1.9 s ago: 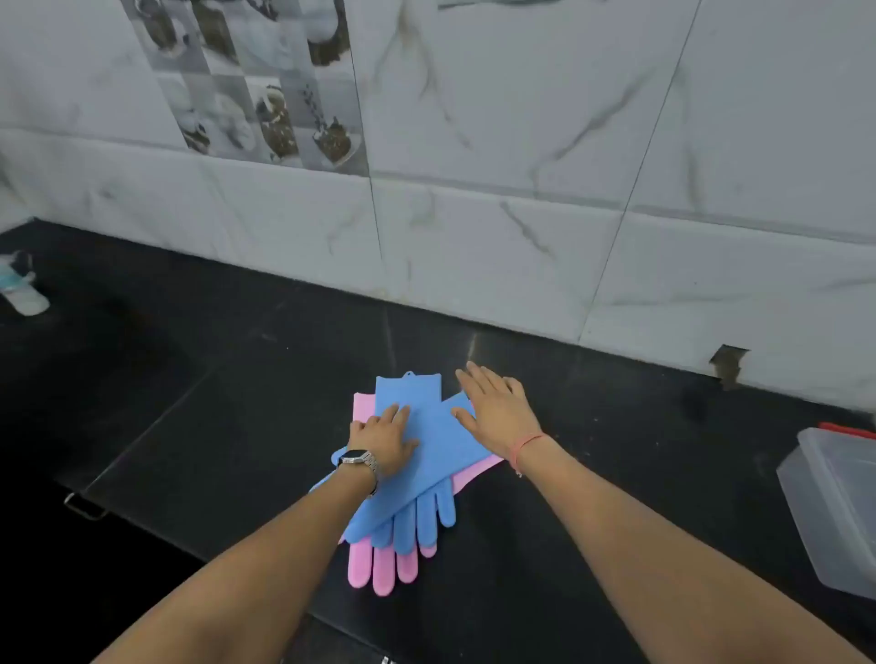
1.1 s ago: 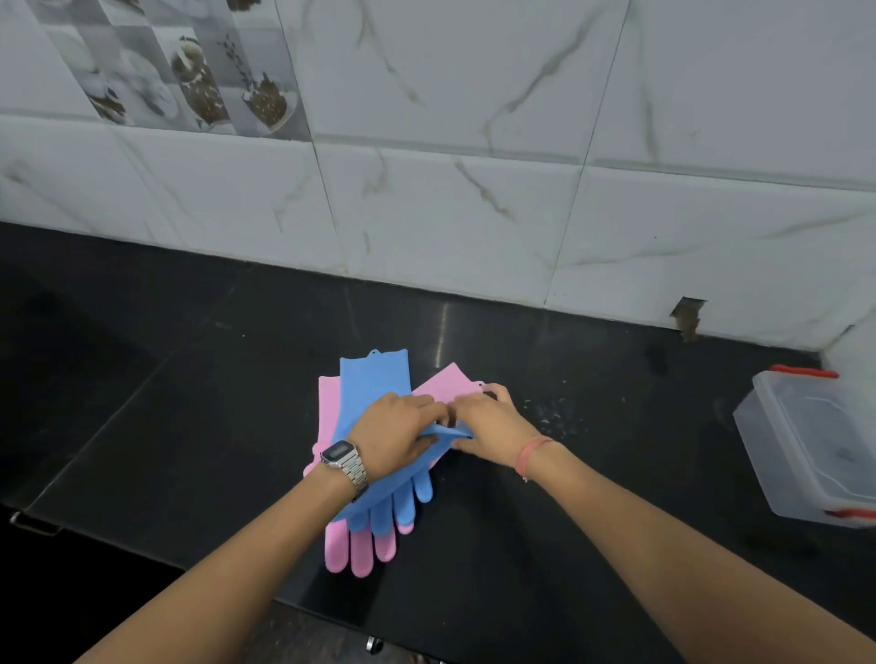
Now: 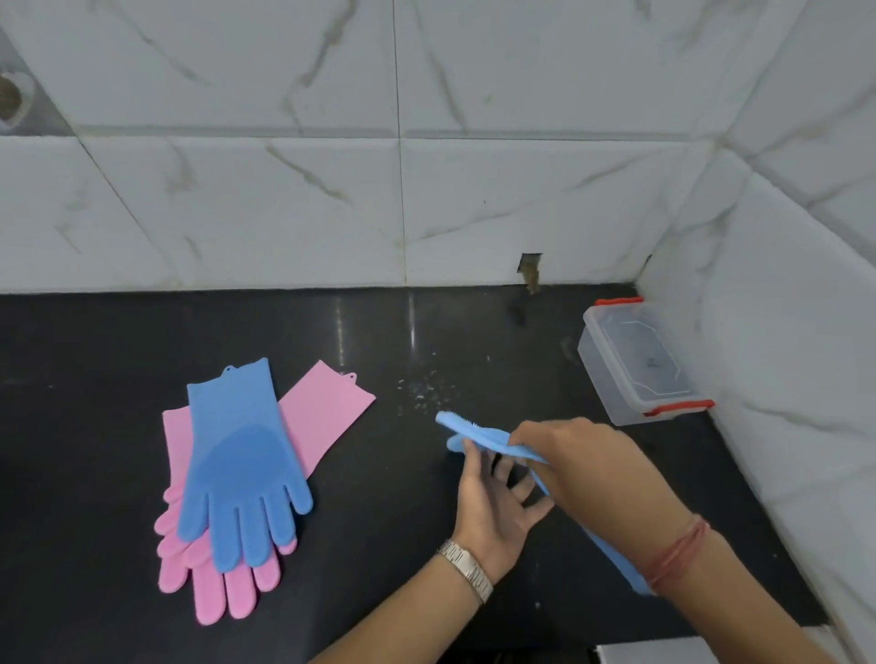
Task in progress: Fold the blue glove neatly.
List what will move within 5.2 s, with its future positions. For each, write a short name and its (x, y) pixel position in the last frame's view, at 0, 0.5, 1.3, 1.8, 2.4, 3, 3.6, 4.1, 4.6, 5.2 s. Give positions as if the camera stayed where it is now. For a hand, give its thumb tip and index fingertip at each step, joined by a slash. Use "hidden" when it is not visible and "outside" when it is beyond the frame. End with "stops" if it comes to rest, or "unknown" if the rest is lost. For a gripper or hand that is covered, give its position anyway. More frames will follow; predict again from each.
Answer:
blue silicone glove: (513, 449) (511, 405) (514, 448) (524, 440) stops
blue silicone glove: (242, 463) (242, 463) (242, 463) (242, 463) (235, 454) (336, 549) (467, 528) (510, 415) (509, 436) (508, 435)
left hand: (476, 433)/(519, 432) (463, 390)/(511, 402) (483, 444)/(474, 431) (444, 431)/(435, 407) (277, 486)/(270, 451) (321, 505)/(358, 501) (371, 445)/(411, 466) (469, 404)/(474, 387) (481, 441)/(479, 442) (477, 442)/(472, 450)
right hand: (529, 449)/(511, 443) (525, 483)/(497, 454) (515, 477)/(524, 434) (517, 469)/(527, 423) (419, 480)/(416, 428) (365, 515)/(339, 454) (459, 483)/(439, 472) (525, 394)/(509, 373) (531, 433)/(525, 419) (528, 429)/(528, 416)

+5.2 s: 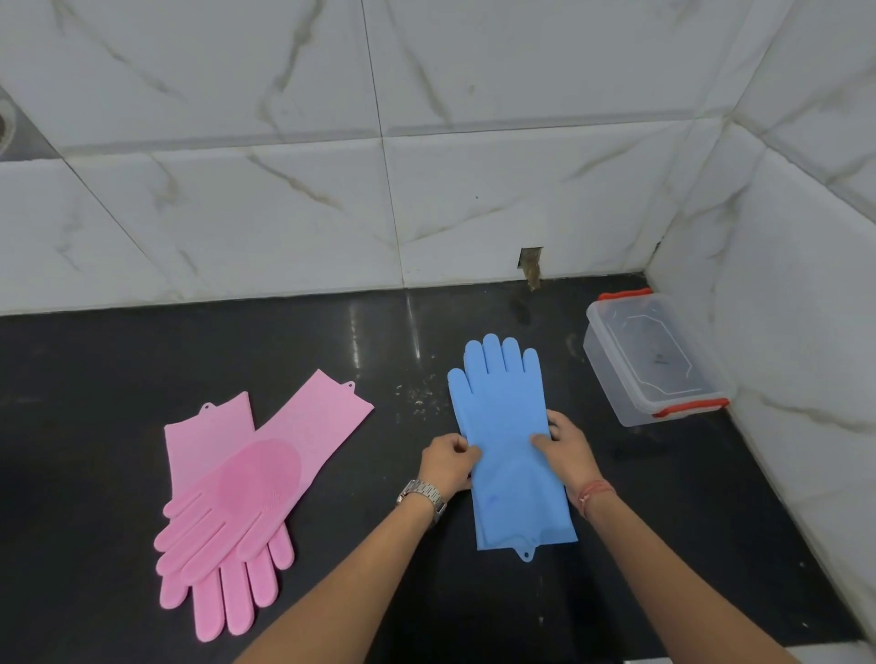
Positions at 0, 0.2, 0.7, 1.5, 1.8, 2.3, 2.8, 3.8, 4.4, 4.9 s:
blue silicone glove: (509, 465) (509, 465) (509, 465) (509, 465) (509, 465) (509, 465) (496, 492) (517, 453) (512, 431) (508, 418)
blue silicone glove: (508, 441) (507, 442) (508, 443) (502, 441) (502, 441) (502, 441) (506, 480) (516, 450) (509, 433) (506, 421)
left hand: (476, 449)/(470, 458) (475, 452)/(471, 458) (482, 474)/(467, 460) (500, 491)/(490, 437) (497, 494)/(487, 445) (443, 488)/(484, 451) (476, 536)/(497, 493) (483, 468)/(481, 469) (481, 435)/(467, 443) (505, 438)/(509, 403)
right hand: (529, 433)/(529, 420) (529, 446)/(534, 425) (540, 465)/(543, 433) (517, 464)/(521, 422) (516, 470)/(522, 428) (533, 486)/(558, 443) (531, 516)/(521, 487) (557, 460)/(553, 461) (543, 417)/(545, 410) (531, 415)/(530, 392)

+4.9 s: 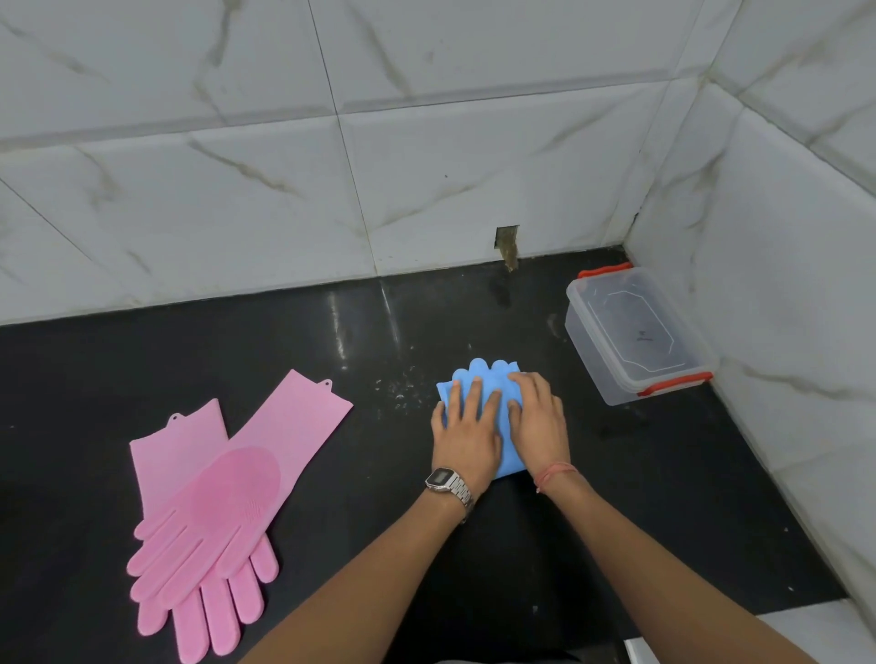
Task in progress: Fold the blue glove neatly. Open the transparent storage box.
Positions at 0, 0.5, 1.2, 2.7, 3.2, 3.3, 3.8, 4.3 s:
blue silicone glove: (490, 411) (475, 439) (476, 437) (498, 439) stops
blue silicone glove: (490, 411) (475, 439) (476, 437) (498, 439) stops
transparent storage box with red latches: (634, 340) (634, 340) (634, 340) (634, 340) (641, 401) (638, 402) (635, 410) (633, 408)
left hand: (490, 427)/(492, 391) (479, 446)/(476, 411) (491, 436)/(484, 400) (613, 450)/(620, 399) (631, 444)/(627, 416) (622, 405)/(621, 385) (604, 319)/(603, 337) (707, 446)/(699, 427)
right hand: (516, 402)/(513, 378) (501, 431)/(494, 404) (498, 432)/(508, 394) (667, 429)/(646, 425) (680, 463)/(665, 451) (684, 465)/(664, 454) (671, 485)/(639, 481) (662, 481)/(639, 470)

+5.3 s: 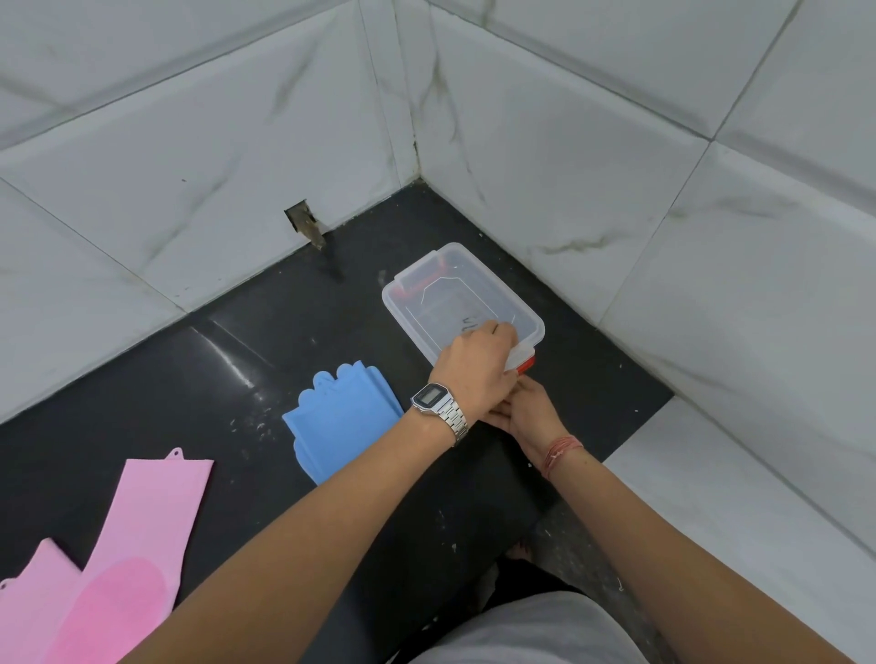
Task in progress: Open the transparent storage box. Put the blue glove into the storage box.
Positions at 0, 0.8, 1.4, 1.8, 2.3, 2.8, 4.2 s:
blue silicone glove: (345, 418) (345, 418) (345, 418) (338, 444) (337, 454) (436, 288) (449, 317)
blue silicone glove: (345, 418) (345, 418) (345, 418) (338, 444) (337, 454) (436, 288) (449, 317)
transparent box lid: (461, 309) (331, 301) (273, 336) stops
left hand: (517, 364)/(513, 335) (262, 283)/(270, 291) (231, 372)/(215, 372) (321, 432)/(295, 433) (333, 445)/(337, 437) (410, 300)/(416, 294) (449, 323)/(420, 277)
right hand: (498, 381)/(481, 370) (496, 378)/(482, 375) (457, 422)/(448, 420) (368, 419)/(386, 408) (354, 427)/(346, 419) (458, 270)/(449, 265) (459, 292)/(458, 283)

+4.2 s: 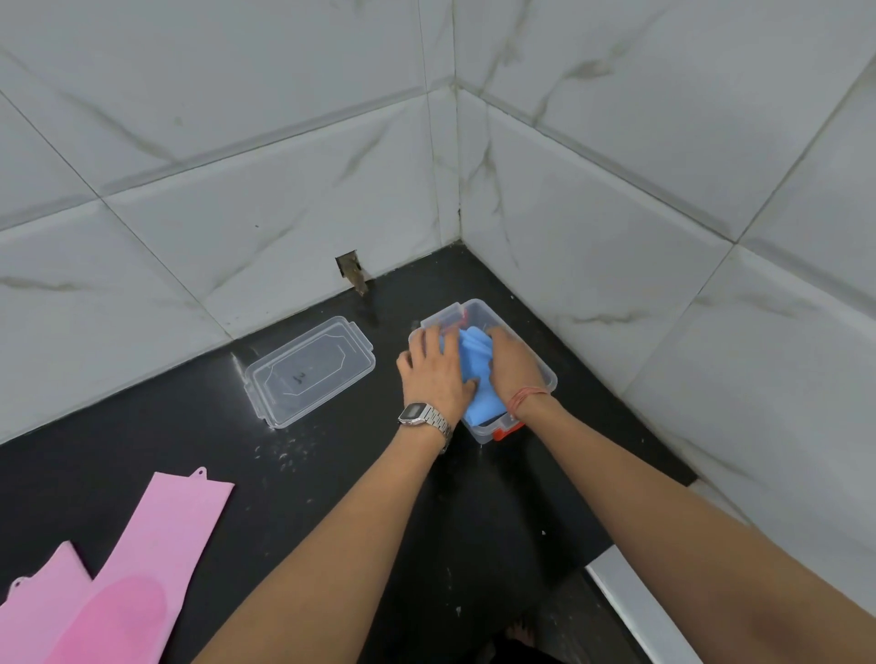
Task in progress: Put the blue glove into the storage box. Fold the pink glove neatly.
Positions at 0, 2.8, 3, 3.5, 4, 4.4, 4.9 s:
blue silicone glove: (478, 372) (471, 376) (458, 393) (479, 383) stops
blue silicone glove: (478, 372) (471, 376) (458, 393) (479, 383) stops
pink silicone glove: (126, 609) (126, 609) (126, 609) (113, 623) (88, 644) (101, 652) (221, 617)
left hand: (476, 378)/(453, 332) (475, 403)/(462, 362) (424, 416)/(407, 375) (157, 576)/(134, 549) outside/(63, 652) (98, 631)/(112, 610) (177, 531)/(164, 520)
right hand: (488, 350)/(488, 340) (491, 374)/(492, 361) (455, 363)/(444, 332) (253, 480)/(219, 432) (160, 604)/(102, 581) (175, 595)/(179, 572) (244, 597)/(265, 570)

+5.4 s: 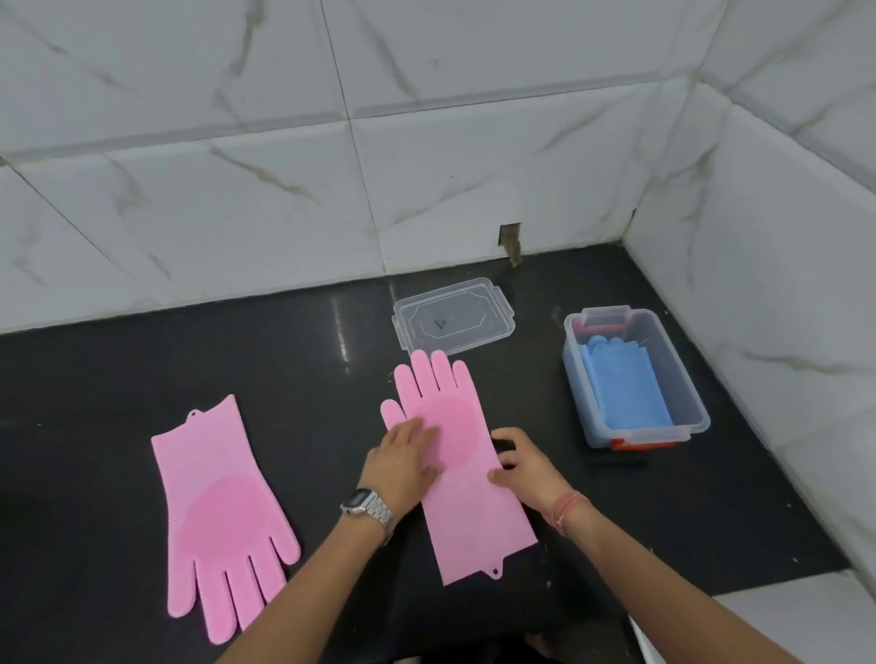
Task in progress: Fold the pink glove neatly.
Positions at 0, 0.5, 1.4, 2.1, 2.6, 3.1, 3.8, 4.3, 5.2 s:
pink silicone glove: (460, 463) (461, 451) (448, 447) stops
pink silicone glove: (223, 513) (223, 513) (191, 524) (296, 527) (403, 455) (442, 460) (446, 434) (454, 446) (452, 451)
left hand: (434, 465)/(437, 422) (446, 458)/(449, 411) (245, 498)/(248, 462) (303, 462)/(311, 428) (370, 432)/(422, 457) (417, 443)/(412, 430) (427, 399)/(422, 377) (418, 412)/(412, 404) (411, 430)/(404, 428)
right hand: (492, 475)/(490, 443) (502, 471)/(483, 443) (398, 486)/(375, 448) (357, 487)/(339, 478) (433, 421)/(413, 388) (470, 463)/(464, 445) (473, 411)/(464, 380) (473, 433)/(483, 403) (492, 461)/(495, 436)

